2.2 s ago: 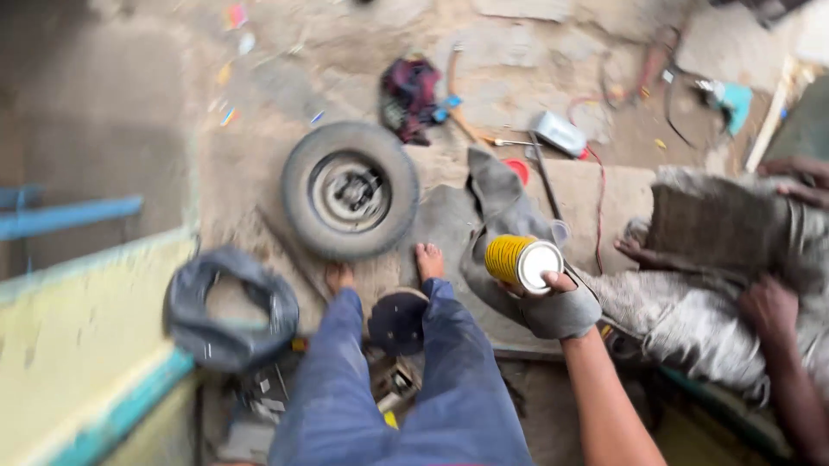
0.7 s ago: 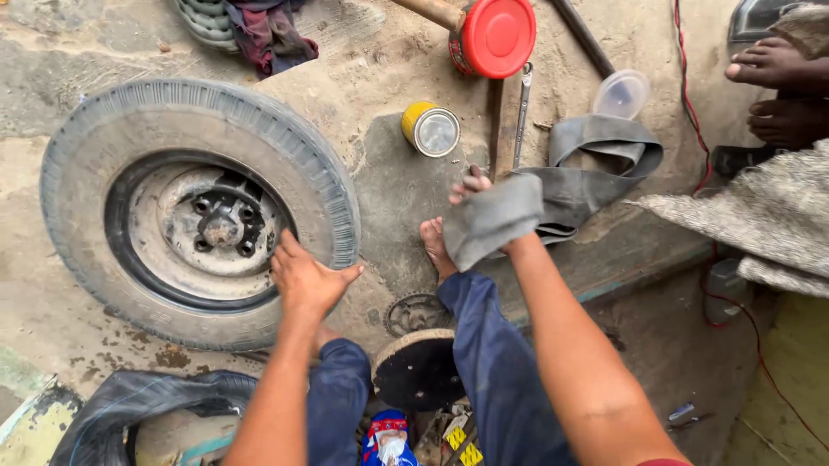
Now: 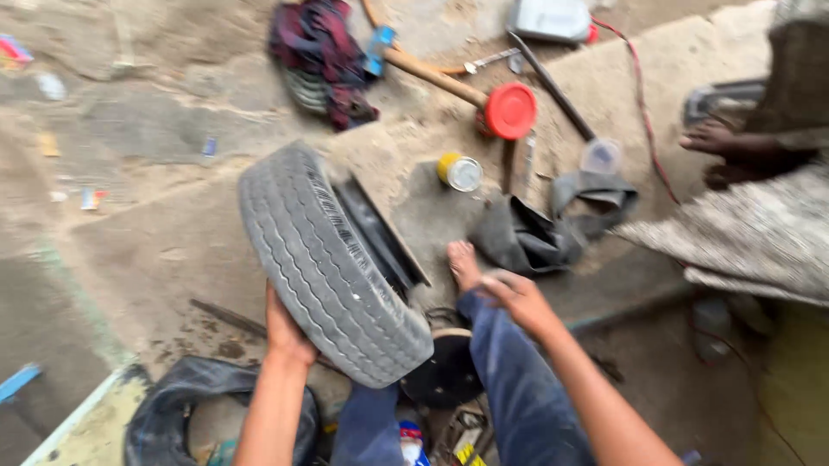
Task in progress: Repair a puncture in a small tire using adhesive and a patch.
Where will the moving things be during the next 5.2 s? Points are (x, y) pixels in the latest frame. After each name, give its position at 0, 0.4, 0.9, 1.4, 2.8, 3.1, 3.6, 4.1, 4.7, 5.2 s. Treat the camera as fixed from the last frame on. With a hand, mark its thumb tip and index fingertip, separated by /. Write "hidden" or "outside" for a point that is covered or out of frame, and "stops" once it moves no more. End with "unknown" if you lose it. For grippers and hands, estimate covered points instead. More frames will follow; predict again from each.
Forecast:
small tire on metal rim: (334, 263) (377, 218) (455, 249) (377, 183) (351, 166) (320, 219) (352, 290) stops
yellow adhesive can: (459, 171) (459, 171) (459, 171) (459, 171) (459, 171) (459, 171) (459, 171) (459, 171) (502, 138) (503, 137)
flat metal blade with yellow tip: hidden hidden hidden hidden (464, 329) (535, 323) (545, 234) hidden hidden (523, 169)
thin red stick: hidden hidden hidden hidden (442, 330) (501, 317) (586, 252) stops
left hand: (278, 270)/(316, 255) (258, 280)/(262, 267) (355, 280)/(351, 258) (294, 207)/(303, 179) (473, 149)/(460, 133) (295, 286)/(280, 265) (437, 240)/(426, 219) (501, 164)/(536, 129) stops
right hand: (490, 285)/(486, 290) (422, 267)/(424, 240) (459, 268)/(458, 256) (484, 338)/(478, 338) (471, 366)/(465, 362) (569, 351)/(566, 346) (537, 197)/(527, 202) (520, 165)/(517, 176) (515, 169)/(514, 172) (522, 167)/(528, 165)

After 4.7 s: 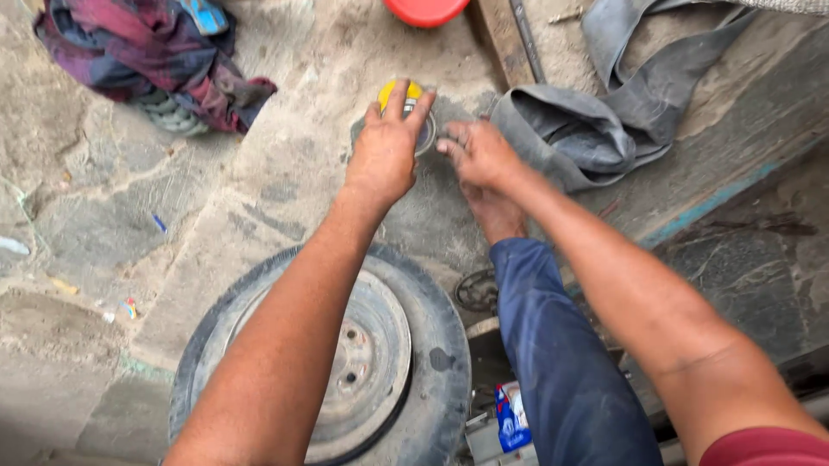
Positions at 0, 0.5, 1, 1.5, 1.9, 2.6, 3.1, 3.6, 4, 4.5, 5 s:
yellow adhesive can: (407, 111) (412, 105) (420, 97) (417, 98) (419, 100) (426, 103) (413, 91) (413, 90) (414, 84) (408, 92) (408, 92)
flat metal blade with yellow tip: hidden (447, 147) (446, 130) (446, 137) (454, 174) (424, 192) (424, 188) (428, 186) (429, 183) stops
left hand: (405, 164)/(430, 93) (411, 165)/(431, 100) (395, 139)/(433, 94) (402, 129)/(430, 86) (398, 138)/(419, 90) (413, 132)/(421, 100) (418, 127)/(423, 101) (417, 130)/(426, 105) (416, 132)/(427, 101) (412, 149)/(424, 130) (412, 157)/(421, 138)
right hand: (439, 150)/(446, 148) (444, 146)/(451, 139) (436, 139)/(452, 139) (439, 134)/(451, 133) (438, 107)/(439, 100) (431, 112)/(455, 109) (435, 109)/(449, 111) (440, 103)/(455, 103) (439, 99)/(467, 97) (438, 94)/(468, 92) (439, 90)/(472, 90)

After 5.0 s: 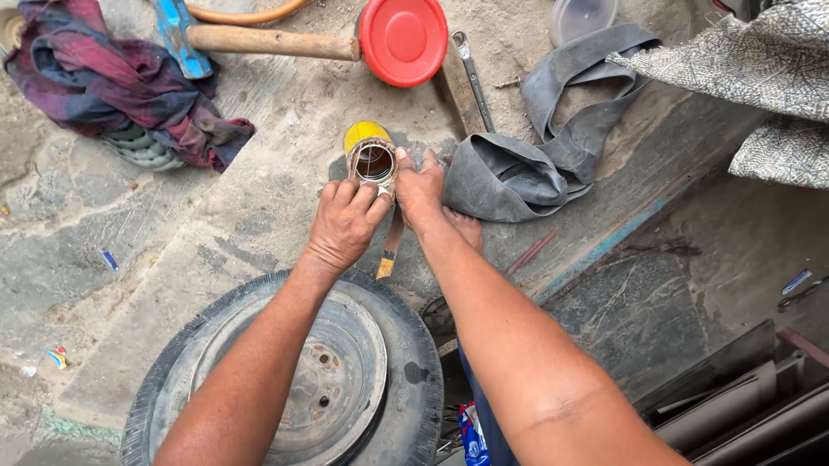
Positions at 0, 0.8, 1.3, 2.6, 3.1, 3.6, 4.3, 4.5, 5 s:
yellow adhesive can: (370, 151) (379, 136) (377, 136) (362, 115) (360, 115) (355, 111) (365, 101) stops
round metal can lid: (377, 192) (372, 186) (370, 183) (381, 147) (380, 147) (371, 142) (380, 133) stops
flat metal blade with yellow tip: (395, 227) (412, 207) (449, 200) (439, 123) (429, 113) (427, 107) (429, 113) (431, 117) (440, 126)
left hand: (376, 211)/(385, 194) (363, 227)/(369, 219) (358, 227)/(368, 220) (365, 143)/(343, 121) (363, 142)/(341, 121) (361, 140)/(341, 118) (356, 124)/(341, 100) stops
right hand: (398, 149)/(427, 147) (408, 136)/(425, 132) (441, 165)/(440, 147) (393, 118)/(395, 107) (390, 112)/(392, 107) (384, 105)/(386, 98) (448, 115)/(448, 108) (452, 118)/(454, 110) (467, 126)/(465, 128)

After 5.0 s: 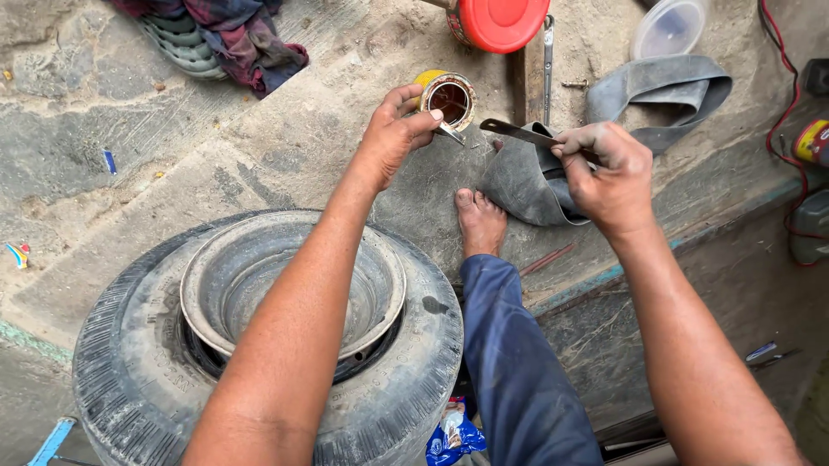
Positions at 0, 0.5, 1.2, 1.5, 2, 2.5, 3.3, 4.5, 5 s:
small tire on metal rim: (272, 330) (272, 330) (272, 330) (272, 330) (339, 397) (369, 401) (381, 415) (398, 408) (364, 424)
yellow adhesive can: (444, 100) (445, 99) (440, 111) (474, 151) stops
round metal can lid: (451, 132) (453, 131) (450, 115) (483, 155) stops
flat metal blade with yellow tip: (538, 138) (544, 145) (782, 254) (792, 293) outside outside outside outside outside
left hand: (436, 114)/(417, 85) (435, 113)/(418, 86) (446, 96)/(414, 87) (426, 74)/(392, 67) (343, 447)/(336, 405) (389, 464)/(364, 441) outside outside outside
right hand: (565, 145)/(566, 147) (571, 156)/(570, 167) (743, 276)/(754, 289) (768, 299)/(789, 326) outside outside outside outside outside

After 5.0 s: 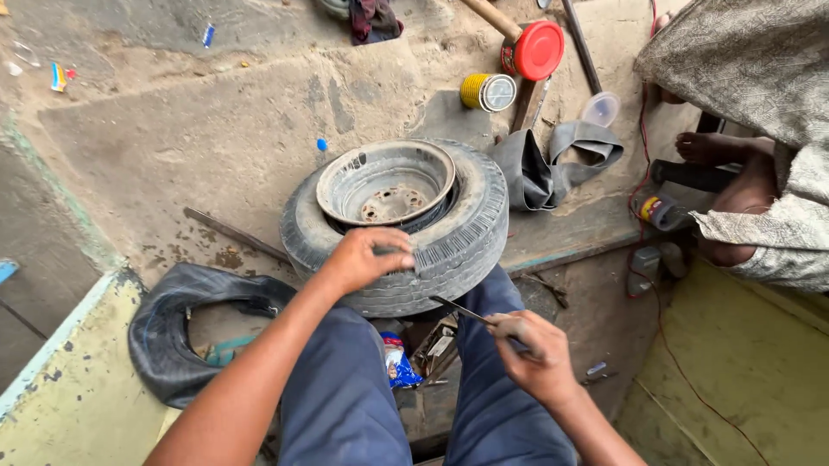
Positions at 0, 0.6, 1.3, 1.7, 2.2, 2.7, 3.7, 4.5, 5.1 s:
small tire on metal rim: (395, 224) (389, 224) (382, 213) (375, 215) (379, 220) stops
flat metal blade with yellow tip: (477, 317) (445, 313) (438, 319) (428, 308) (417, 311) (433, 349) (423, 310) (435, 313) (437, 337)
left hand: (412, 274)/(413, 252) (404, 266)/(414, 246) (441, 252)/(419, 236) (443, 260)/(424, 233) (442, 264)/(423, 234) (443, 264)/(422, 228) (444, 266)/(423, 224) (444, 266)/(419, 226) (445, 268)/(415, 225)
right hand: (494, 330)/(500, 331) (462, 335)/(462, 328) (441, 314)/(446, 296) (432, 321)/(432, 302) (421, 329)/(422, 314) (431, 322)/(434, 319) (421, 321)/(425, 311) (432, 321)/(433, 312) (433, 325)/(435, 321)

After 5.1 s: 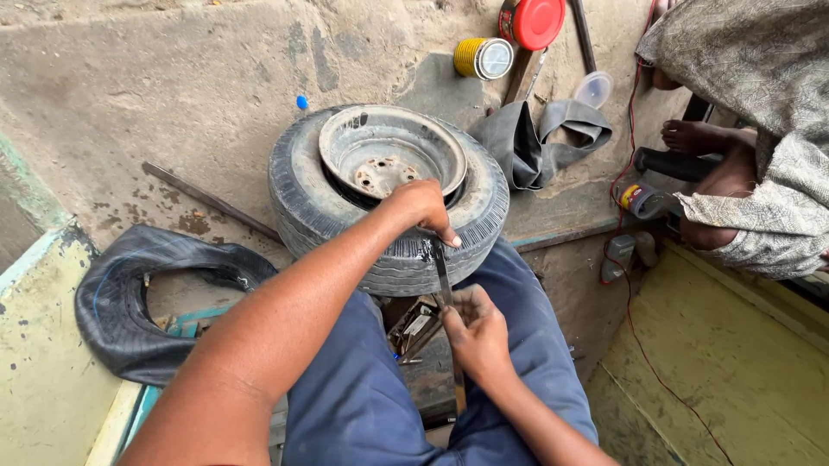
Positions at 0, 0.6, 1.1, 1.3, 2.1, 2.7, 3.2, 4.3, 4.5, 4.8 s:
flat metal blade with yellow tip: (449, 317) (447, 302) (445, 308) (450, 312) (447, 275) (432, 293) (440, 324) (453, 278) (465, 284) (497, 281)
right hand: (445, 304)/(447, 301) (443, 302)/(444, 295) (445, 293)/(449, 299) (443, 301)/(444, 296) (437, 292)/(441, 256) (428, 326)/(430, 291) (441, 294)/(432, 293) (446, 293)/(464, 278) (453, 298)/(461, 281) (476, 292)/(477, 268)

